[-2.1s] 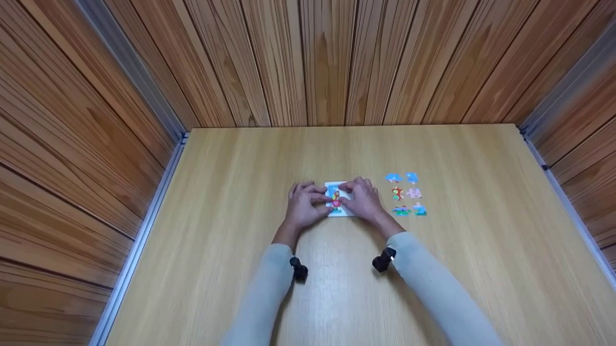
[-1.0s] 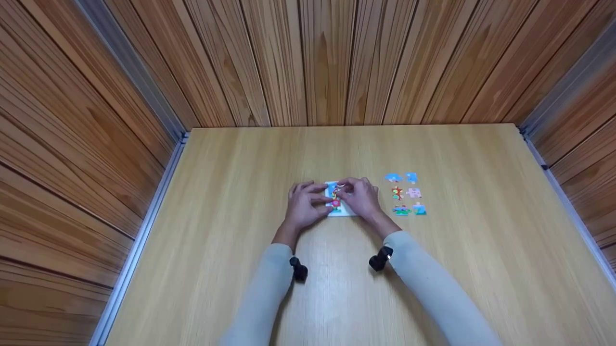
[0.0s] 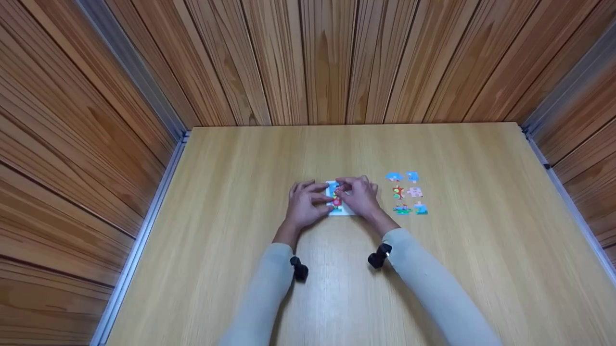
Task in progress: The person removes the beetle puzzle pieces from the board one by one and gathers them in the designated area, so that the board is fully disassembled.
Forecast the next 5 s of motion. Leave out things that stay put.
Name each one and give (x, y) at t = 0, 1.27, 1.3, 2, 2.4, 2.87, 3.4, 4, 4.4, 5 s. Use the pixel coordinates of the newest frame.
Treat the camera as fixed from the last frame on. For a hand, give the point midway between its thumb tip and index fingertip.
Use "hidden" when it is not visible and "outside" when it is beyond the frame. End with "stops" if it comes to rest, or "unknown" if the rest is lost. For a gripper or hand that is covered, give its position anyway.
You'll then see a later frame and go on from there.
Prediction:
blue sky corner puzzle piece: (334, 187) (348, 180) (349, 180) (365, 175) (369, 174) stops
right hand: (341, 186) (355, 179) (356, 178) (371, 173) (377, 173) (379, 174) (381, 174) (380, 174) (381, 174) (368, 180)

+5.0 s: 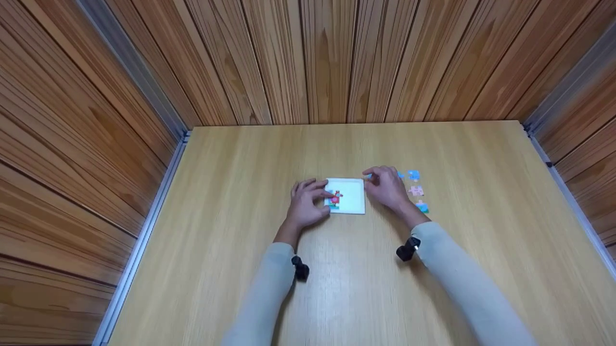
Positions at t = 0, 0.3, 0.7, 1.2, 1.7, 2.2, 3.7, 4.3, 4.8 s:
red and yellow edge puzzle piece: (335, 195) (335, 195) (335, 195) (335, 195) (334, 195) (336, 193) (338, 192) (353, 191) (368, 190)
right hand: (369, 179) (361, 183) (347, 189) (344, 194) (343, 196) (343, 194) (345, 193) (359, 190) (376, 190)

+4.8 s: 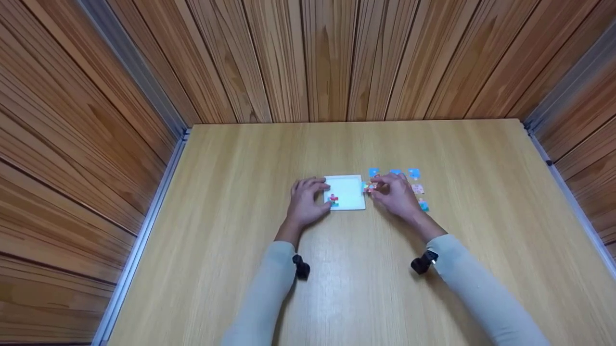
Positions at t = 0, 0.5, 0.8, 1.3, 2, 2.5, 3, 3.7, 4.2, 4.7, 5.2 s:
right hand: (376, 188) (388, 189) (388, 190) (385, 192) (385, 191) (379, 191) (362, 191) (342, 195) stops

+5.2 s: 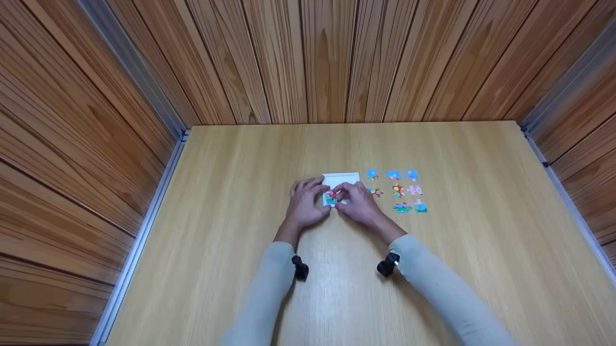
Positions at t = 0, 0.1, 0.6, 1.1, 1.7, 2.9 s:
green and pink corner puzzle piece: (331, 199) (331, 199) (335, 198) (350, 198) (366, 201) (376, 209)
right hand: (340, 200) (340, 200) (343, 199) (358, 198) (374, 201) (384, 211)

